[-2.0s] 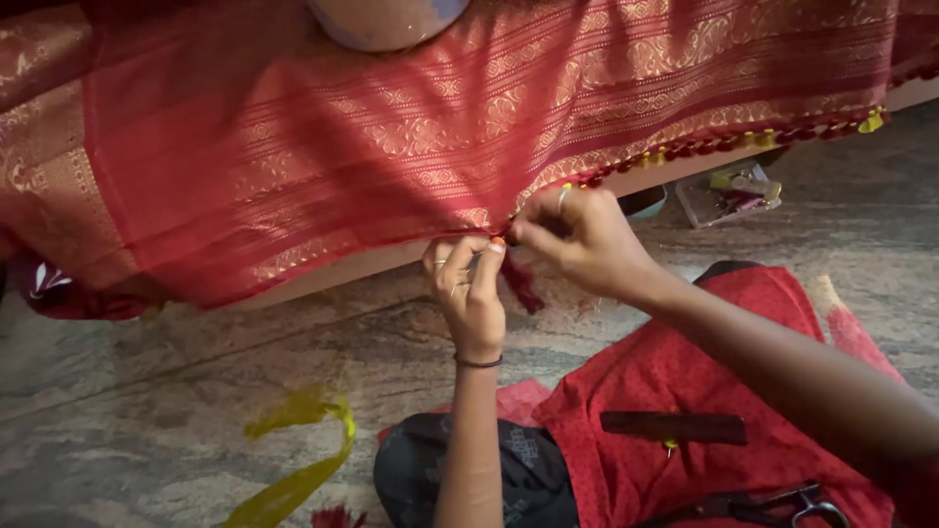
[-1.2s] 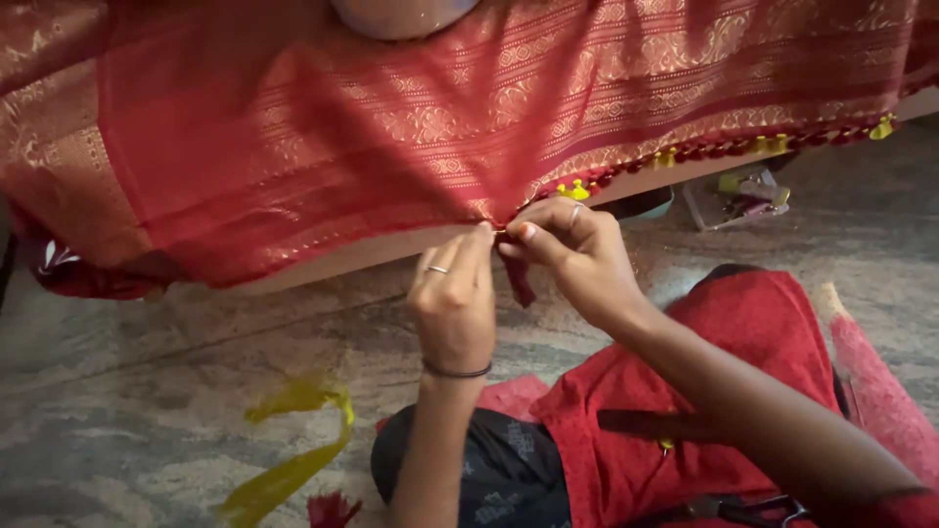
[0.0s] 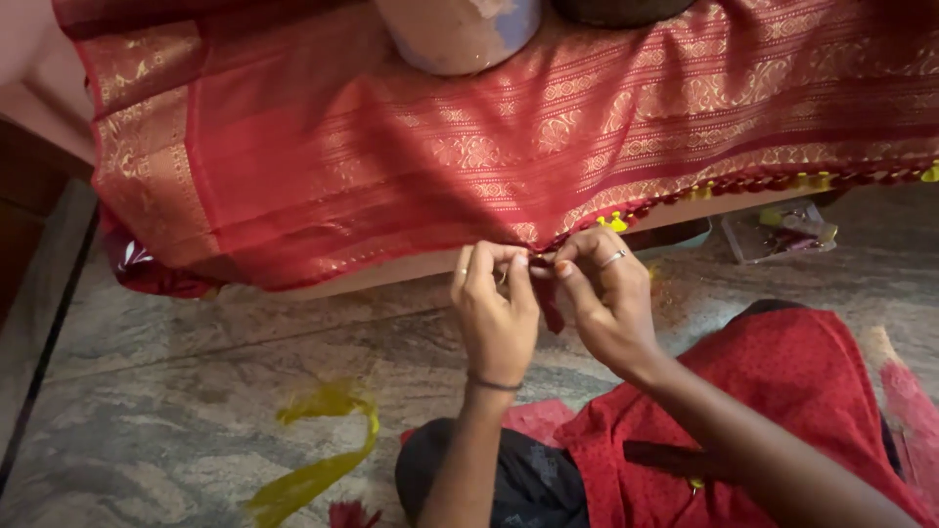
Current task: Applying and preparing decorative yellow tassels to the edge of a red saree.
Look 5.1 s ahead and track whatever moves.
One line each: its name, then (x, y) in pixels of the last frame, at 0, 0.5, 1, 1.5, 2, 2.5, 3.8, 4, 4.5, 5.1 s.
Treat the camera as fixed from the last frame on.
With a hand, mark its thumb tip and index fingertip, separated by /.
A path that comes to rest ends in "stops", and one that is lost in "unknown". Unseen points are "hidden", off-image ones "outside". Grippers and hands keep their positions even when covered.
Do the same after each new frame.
black-handled scissors: hidden hidden hidden hidden hidden hidden (663, 359) (654, 356) (658, 347) (691, 323)
dark red thread bundle with needle: (549, 301) (554, 296) (553, 295) (554, 299) (543, 312) (564, 296) (539, 303) (530, 295) (557, 311) (543, 264)
left hand: (519, 250)/(515, 256) (535, 261)/(533, 256) (531, 260)/(523, 255) (528, 261)/(526, 259) (517, 259)/(539, 287) (506, 238)/(527, 266) (496, 271)/(508, 275) (497, 272)/(507, 278) (520, 272)/(524, 279) (527, 242)/(536, 239)
right hand: (563, 262)/(567, 261) (562, 260)/(553, 247) (553, 257)/(549, 247) (549, 270)/(548, 260) (561, 243)/(562, 234) (561, 237)/(559, 233) (714, 417)/(705, 401) (699, 411)/(691, 399) (696, 394)/(715, 399) (725, 364)/(741, 371)

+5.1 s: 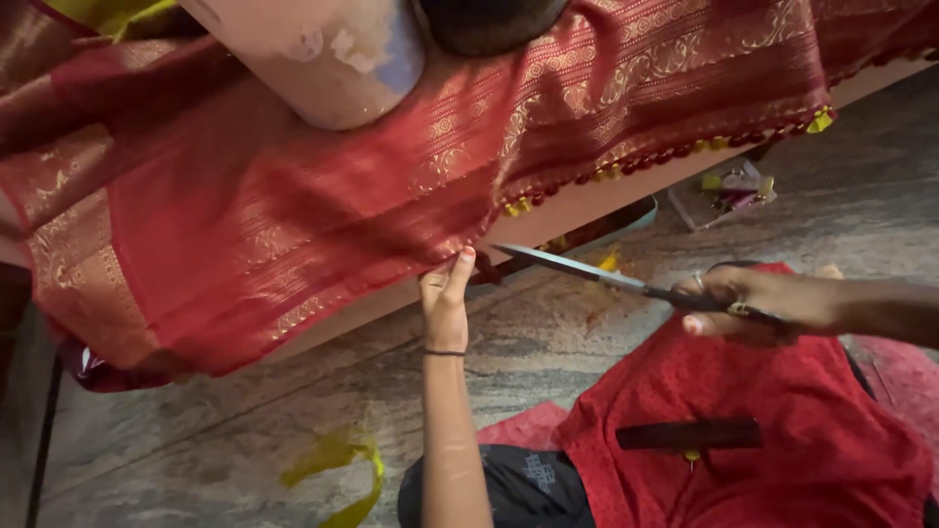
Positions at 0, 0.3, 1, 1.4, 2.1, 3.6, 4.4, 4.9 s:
red saree with gold border: (418, 176) (415, 173) (413, 178) (415, 177) (416, 180) (429, 181) (429, 181) (424, 157)
black-handled scissors: (646, 290) (650, 248) (610, 251) (607, 246) (610, 254) (707, 437) stops
dark red thread bundle with needle: (489, 270) (498, 310) (495, 321) (502, 348) (503, 354) (563, 313) (710, 255) (714, 295)
left hand: (467, 253)/(477, 247) (472, 266)/(490, 265) (475, 288)/(493, 280) (476, 287)/(491, 279) (477, 291)/(493, 281) (503, 287)/(513, 280) (481, 279)/(490, 286) (428, 258)/(446, 234)
right hand: (684, 323)/(703, 325) (702, 289)/(708, 272) (654, 301)/(648, 246) (662, 292)/(662, 248) (663, 300)/(635, 237) (596, 354)/(599, 358) (716, 295)/(700, 257) (544, 246)/(536, 243)

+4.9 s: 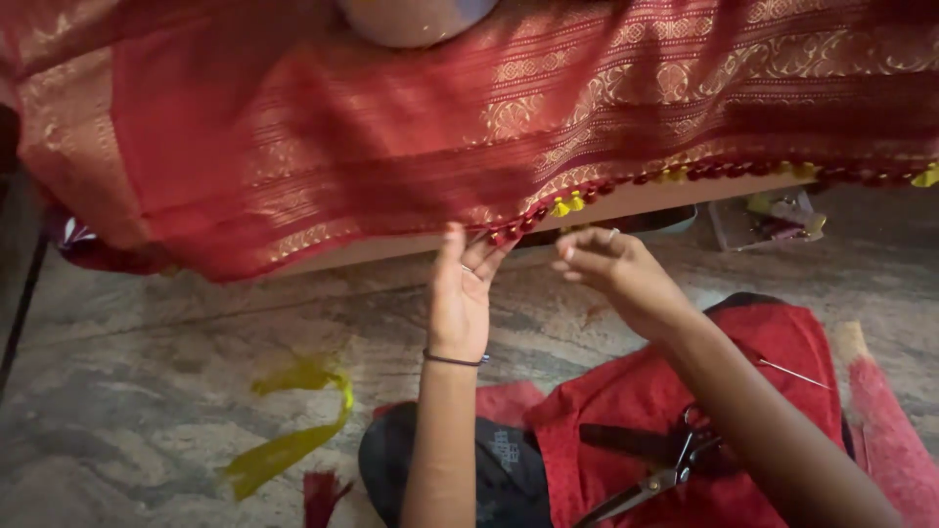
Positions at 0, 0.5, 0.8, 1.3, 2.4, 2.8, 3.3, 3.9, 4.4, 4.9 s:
red saree with gold border: (477, 125) (458, 133) (442, 143) (454, 142) (464, 142) (471, 141) (487, 146) (493, 156) (514, 125) (514, 125)
black-handled scissors: (675, 475) (675, 475) (675, 475) (675, 475) (675, 475) (675, 475) (675, 475) outside outside hidden
left hand: (452, 232)/(478, 212) (480, 254)/(482, 241) (469, 256)/(466, 234) (495, 255)/(502, 240) (492, 240)/(505, 235) (403, 254)/(484, 214) (538, 240)/(546, 230) (549, 223)/(565, 229) (571, 250)/(586, 248) (512, 107)/(515, 92)
right hand: (571, 253)/(563, 246) (546, 221)/(538, 219) (548, 224)/(537, 223) (540, 235)/(536, 227) (717, 169)/(705, 164) (735, 164)/(722, 161) (656, 455)/(658, 446) outside outside/(696, 524) (769, 40)/(791, 14)

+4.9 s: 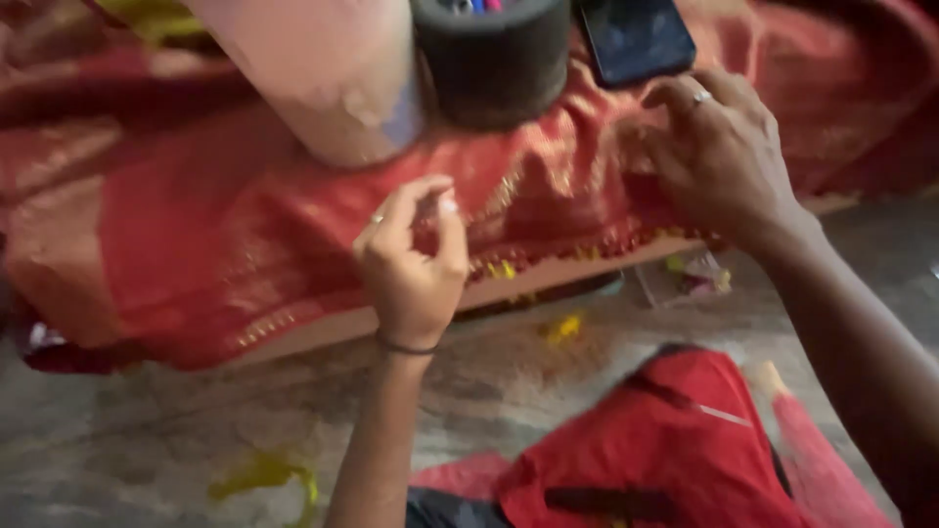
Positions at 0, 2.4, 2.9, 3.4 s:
pale pink and blue container: (326, 70) (326, 70) (326, 70) (508, 66)
round black pot: (494, 56) hidden (666, 24) (666, 24)
right hand: (645, 130)/(657, 110) (738, 145)/(776, 80) (597, 106)/(595, 22) (562, 87)/(588, 25)

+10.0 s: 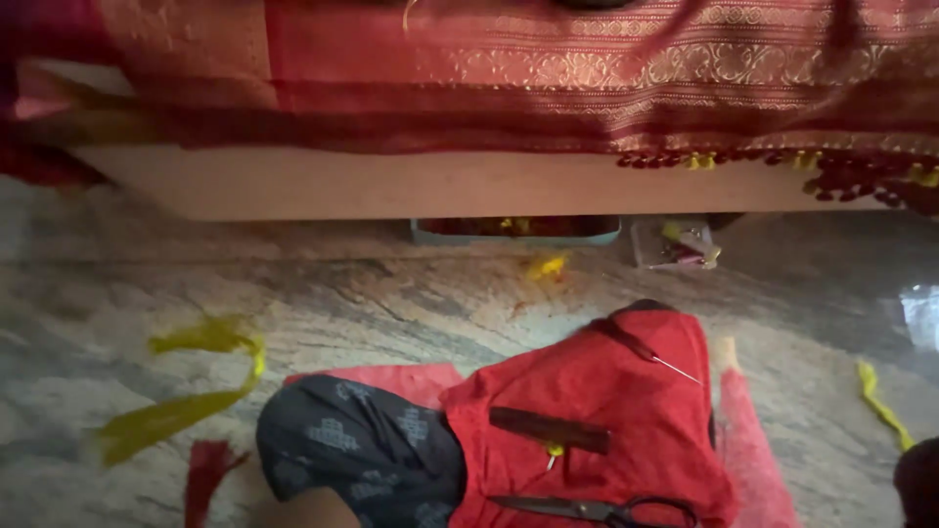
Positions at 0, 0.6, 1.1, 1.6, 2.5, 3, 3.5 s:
red saree with gold border: (491, 70) (491, 70) (491, 70) (523, 86) (521, 106) (498, 113) hidden

